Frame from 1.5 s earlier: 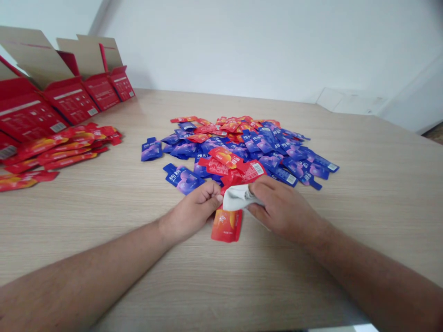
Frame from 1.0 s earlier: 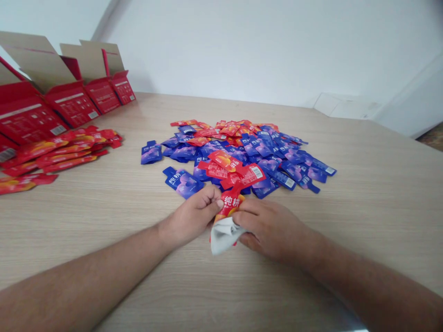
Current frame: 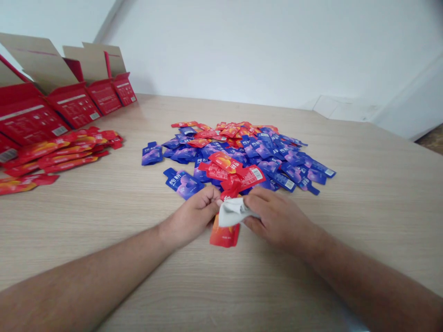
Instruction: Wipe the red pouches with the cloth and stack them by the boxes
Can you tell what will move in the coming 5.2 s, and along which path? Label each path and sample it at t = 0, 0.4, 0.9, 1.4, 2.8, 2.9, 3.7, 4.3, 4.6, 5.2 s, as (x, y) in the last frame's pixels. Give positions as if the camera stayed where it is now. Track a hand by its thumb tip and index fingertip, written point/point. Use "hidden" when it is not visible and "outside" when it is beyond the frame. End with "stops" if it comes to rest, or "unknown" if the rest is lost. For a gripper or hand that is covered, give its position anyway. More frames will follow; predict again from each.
white cloth: (233, 212) (230, 220) (228, 223) (237, 204) (237, 203) (232, 213) (227, 225) (233, 209) (236, 204) (230, 217)
red pouch with orange fruit print: (226, 228) (225, 224) (226, 218) (226, 224) (226, 223) (225, 228) (226, 215) (225, 225) (225, 223) (225, 226)

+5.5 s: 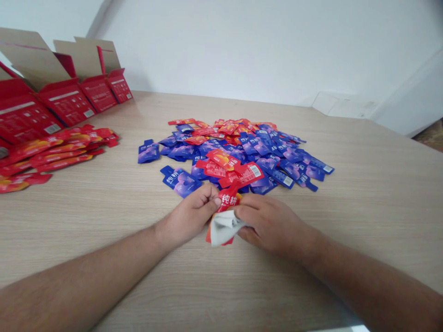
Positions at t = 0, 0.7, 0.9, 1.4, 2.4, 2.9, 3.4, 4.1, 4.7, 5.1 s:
white cloth: (224, 227) (239, 194) (220, 239) (221, 244) (229, 211) (241, 191) (241, 190) (225, 220) (243, 190) (243, 190)
right hand: (240, 222)/(240, 218) (244, 206)/(245, 201) (236, 230)/(236, 225) (236, 232)/(236, 227) (241, 216)/(242, 209) (245, 204)/(248, 199) (244, 204)/(248, 198) (239, 220)/(241, 215) (245, 203)/(249, 199) (245, 203)/(249, 199)

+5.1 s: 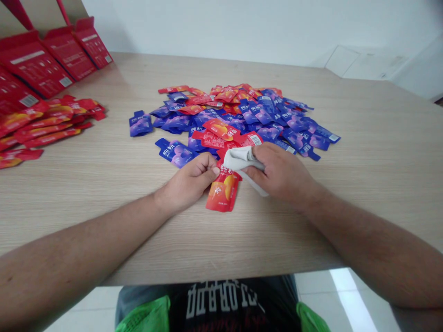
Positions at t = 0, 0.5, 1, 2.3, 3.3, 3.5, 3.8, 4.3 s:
white cloth: (242, 160) (236, 167) (225, 187) (223, 199) (237, 165) (220, 204) (250, 152) (250, 183)
red pouch with orange fruit print: (224, 186) (222, 189) (221, 186) (222, 181) (222, 188) (221, 181) (225, 184) (208, 190)
left hand: (223, 170)/(215, 174) (222, 169)/(215, 174) (221, 169)/(214, 174) (223, 168)/(215, 174) (223, 168)/(215, 175) (222, 168)/(214, 175) (223, 169)/(214, 174) (225, 175)/(222, 186)
right hand: (243, 173)/(248, 169) (241, 178)/(245, 174) (238, 189)/(239, 185) (238, 192)/(239, 189) (243, 175)/(245, 172) (235, 197)/(236, 194) (250, 157)/(255, 154) (249, 178)/(237, 167)

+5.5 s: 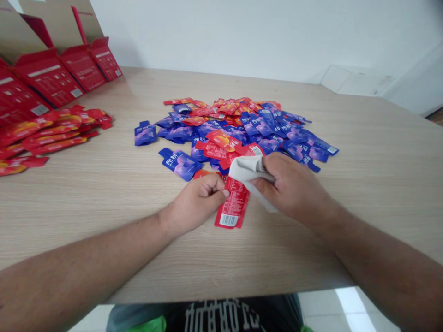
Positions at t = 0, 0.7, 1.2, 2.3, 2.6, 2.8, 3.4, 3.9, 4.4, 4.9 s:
white cloth: (247, 171) (240, 180) (233, 190) (235, 185) (233, 189) (225, 217) (235, 189) (237, 184) (229, 201) (233, 194)
red pouch with orange fruit print: (233, 200) (232, 202) (229, 204) (229, 202) (229, 203) (229, 188) (228, 198) (228, 199) (229, 191) (229, 205)
left hand: (231, 192)/(223, 199) (231, 192)/(222, 197) (231, 190)/(221, 195) (230, 187)/(220, 192) (230, 186)/(220, 193) (229, 185)/(220, 190) (229, 184)/(218, 188) (228, 184)/(218, 188) (230, 186)/(221, 193) (230, 189)/(221, 195)
right hand: (253, 179)/(258, 178) (248, 190)/(250, 186) (246, 196)/(247, 192) (246, 195)/(246, 191) (245, 198)/(246, 193) (242, 212)/(243, 208) (246, 197)/(246, 192) (246, 194)/(247, 189) (245, 201)/(246, 197) (246, 194)/(248, 191)

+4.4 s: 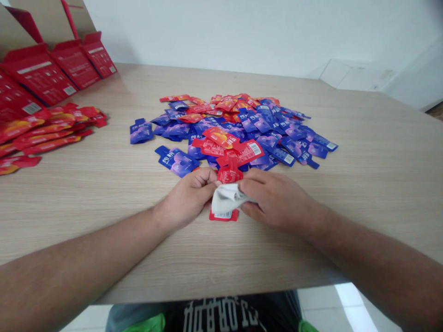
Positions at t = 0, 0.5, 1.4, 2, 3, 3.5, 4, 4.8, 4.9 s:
white cloth: (226, 198) (231, 192) (238, 174) (222, 216) (239, 174) (235, 180) (251, 178) (247, 187) (246, 186)
red pouch with orange fruit print: (226, 189) (226, 203) (227, 198) (227, 190) (227, 197) (225, 199) (210, 177) outside outside
left hand: (227, 183)/(218, 191) (227, 186)/(218, 192) (227, 185)/(217, 192) (226, 184)/(217, 191) (226, 185)/(217, 191) (227, 184)/(217, 190) (203, 165)/(191, 171) outside outside
right hand: (243, 199)/(243, 194) (244, 192)/(246, 188) (245, 187)/(247, 183) (240, 208)/(240, 204) (245, 187)/(247, 182) (245, 191)/(247, 186) (249, 177)/(258, 178) (245, 186)/(255, 185) (245, 186)/(254, 185)

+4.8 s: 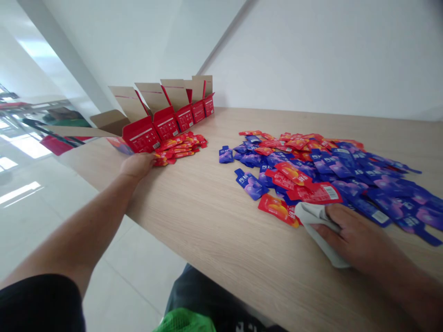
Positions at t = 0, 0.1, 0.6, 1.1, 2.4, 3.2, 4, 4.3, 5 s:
white cloth: (316, 226) (316, 225) (323, 216) (335, 208) (315, 209) (309, 217) (297, 228) (309, 218) (313, 215)
red pouch with orange fruit print: (278, 209) (278, 209) (278, 209) (285, 215) (301, 227) (299, 232) stops
left hand: (158, 158)/(156, 161) (158, 162)/(157, 163) (243, 198)/(252, 199) (279, 217)/(282, 203) (301, 218)/(290, 217) stops
right hand: (315, 224)/(326, 227) (315, 224)/(326, 227) (320, 210)/(330, 214) (335, 201)/(341, 204) (320, 220)/(326, 218) (319, 229)/(323, 228) (316, 234)/(319, 233) (318, 229)/(321, 228) (317, 226)/(322, 226)

